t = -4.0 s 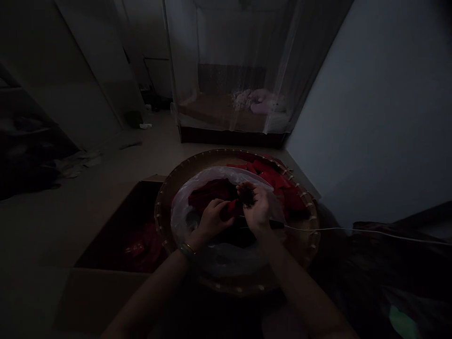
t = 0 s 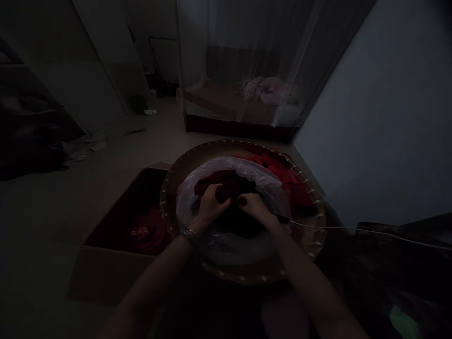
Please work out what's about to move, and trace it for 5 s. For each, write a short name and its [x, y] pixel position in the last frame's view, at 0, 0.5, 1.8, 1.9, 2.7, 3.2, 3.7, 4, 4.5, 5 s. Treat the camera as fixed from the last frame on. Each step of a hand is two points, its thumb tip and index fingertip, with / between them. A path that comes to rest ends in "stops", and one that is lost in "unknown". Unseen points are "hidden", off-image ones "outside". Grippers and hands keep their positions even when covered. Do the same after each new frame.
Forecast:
small red pouch: [224, 193] [226, 197] [228, 198] [228, 198] [229, 198] [230, 199] [230, 198] [238, 196] [241, 201] [244, 204]
left hand: [228, 197]/[224, 186] [230, 202]/[228, 189] [232, 205]/[231, 192] [232, 205]/[231, 192] [233, 205]/[232, 193] [234, 206]/[232, 193] [235, 207]/[232, 189] [236, 207]/[234, 196] [246, 216]/[246, 206] [247, 199]/[246, 207]
right hand: [241, 205]/[236, 202] [247, 194]/[247, 190] [239, 195]/[236, 189] [240, 194]/[238, 193] [241, 193]/[235, 192] [240, 192]/[238, 194] [237, 199]/[235, 202] [249, 193]/[246, 195] [246, 197]/[244, 198] [245, 200]/[247, 205]

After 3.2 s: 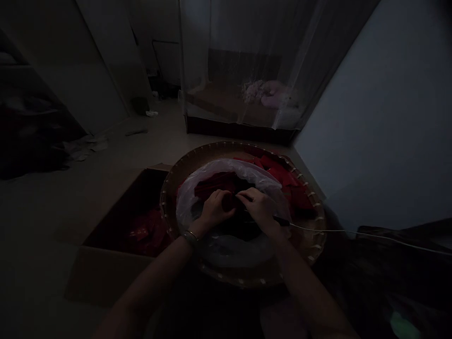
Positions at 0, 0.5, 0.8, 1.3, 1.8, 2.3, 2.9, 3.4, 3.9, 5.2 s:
small red pouch: [230, 201] [230, 200] [238, 198] [241, 203] [244, 206] [244, 206] [239, 206] [234, 195] [232, 193] [248, 211]
left hand: [233, 208]/[232, 195] [234, 209]/[232, 191] [235, 209]/[234, 198] [245, 218]/[245, 208] [246, 201]/[246, 209] [247, 221]/[246, 211] [240, 197]/[239, 200] [243, 204]/[240, 199] [242, 201]/[239, 195] [247, 228]/[246, 225]
right hand: [240, 194]/[237, 196] [237, 201]/[235, 204] [248, 195]/[246, 197] [245, 199]/[244, 200] [245, 202]/[247, 207] [246, 198]/[247, 201] [245, 199]/[246, 201] [252, 205]/[248, 195] [260, 222]/[254, 209] [262, 201]/[258, 193]

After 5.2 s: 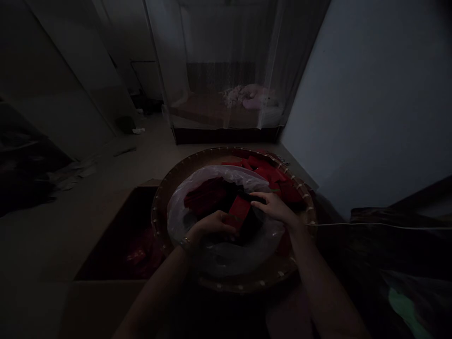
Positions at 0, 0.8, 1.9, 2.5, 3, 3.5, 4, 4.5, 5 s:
small red pouch: [239, 215] [239, 215] [234, 206] [243, 210] [244, 214] hidden hidden hidden hidden
small red pouch: hidden hidden hidden hidden hidden hidden hidden [215, 197] [237, 205]
left hand: [239, 233]/[240, 229] [238, 229]/[236, 233] [234, 218]/[232, 222] [237, 225]/[235, 229] [237, 227]/[235, 232] [201, 188]/[204, 184] [212, 201]/[215, 198] [216, 198]/[216, 199] [233, 212]/[231, 202]
right hand: [251, 202]/[247, 195] [250, 205]/[247, 198] [253, 202]/[252, 197] [252, 192]/[249, 196] [248, 194]/[251, 202] [255, 187]/[250, 196] [245, 201]/[244, 205] [248, 194]/[245, 199] [241, 208]/[239, 188]

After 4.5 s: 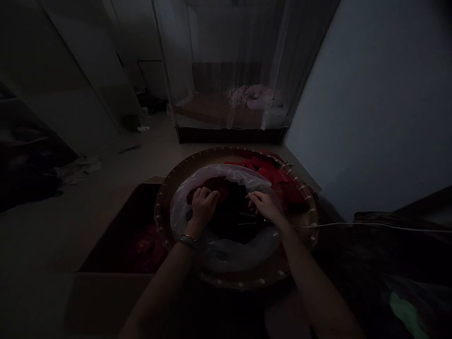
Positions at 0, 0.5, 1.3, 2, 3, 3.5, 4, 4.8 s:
small red pouch: [218, 195] [239, 204] [232, 210] [232, 210] [235, 201] [236, 198] [234, 198] [236, 205]
left hand: [218, 196]/[218, 197] [234, 210]/[233, 200] [227, 204]/[230, 198] [228, 206]/[230, 201] [228, 203]/[230, 199] [225, 201]/[228, 199] [224, 196]/[228, 191] [231, 214]/[234, 197]
right hand: [250, 194]/[247, 198] [243, 207]/[241, 187] [240, 204]/[233, 195] [238, 204]/[232, 195] [241, 200]/[240, 203] [238, 203]/[238, 199] [242, 198]/[237, 196] [242, 197]/[230, 204]

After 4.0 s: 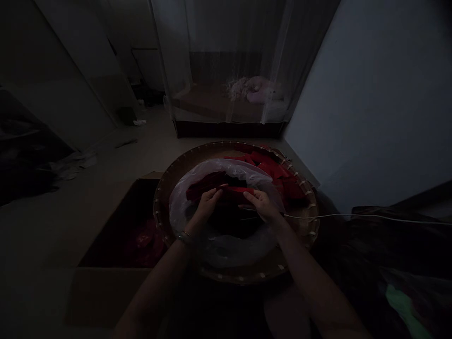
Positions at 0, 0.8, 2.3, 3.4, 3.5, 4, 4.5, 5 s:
small red pouch: [234, 193] [237, 201] [219, 188] [216, 189] [216, 190] [226, 197] [231, 199] [231, 198]
left hand: [225, 191]/[228, 186] [232, 209]/[234, 192] [219, 195]/[217, 184] [218, 194]/[214, 183] [218, 194]/[214, 184] [227, 204]/[226, 192] [230, 208]/[229, 195] [231, 208]/[228, 194]
right hand: [243, 194]/[238, 192] [243, 192]/[231, 199] [222, 211]/[214, 207] [233, 195]/[231, 192] [238, 189]/[234, 188] [266, 177]/[256, 175] [257, 178]/[249, 179] [252, 181]/[244, 180]

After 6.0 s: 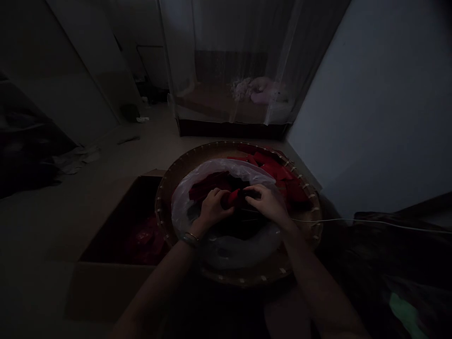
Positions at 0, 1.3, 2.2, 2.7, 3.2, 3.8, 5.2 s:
small red pouch: [233, 198] [231, 200] [233, 201] [233, 201] [233, 202] [228, 199] [223, 195]
left hand: [232, 207]/[230, 194] [234, 211]/[232, 193] [234, 212]/[233, 194] [233, 210]/[232, 193] [234, 214]/[234, 197] [232, 208]/[230, 194] [228, 200]/[222, 188]
right hand: [247, 199]/[244, 191] [242, 197]/[237, 192] [241, 193]/[238, 192] [242, 196]/[237, 194] [244, 199]/[235, 193] [246, 194]/[241, 193] [236, 218]/[229, 214]

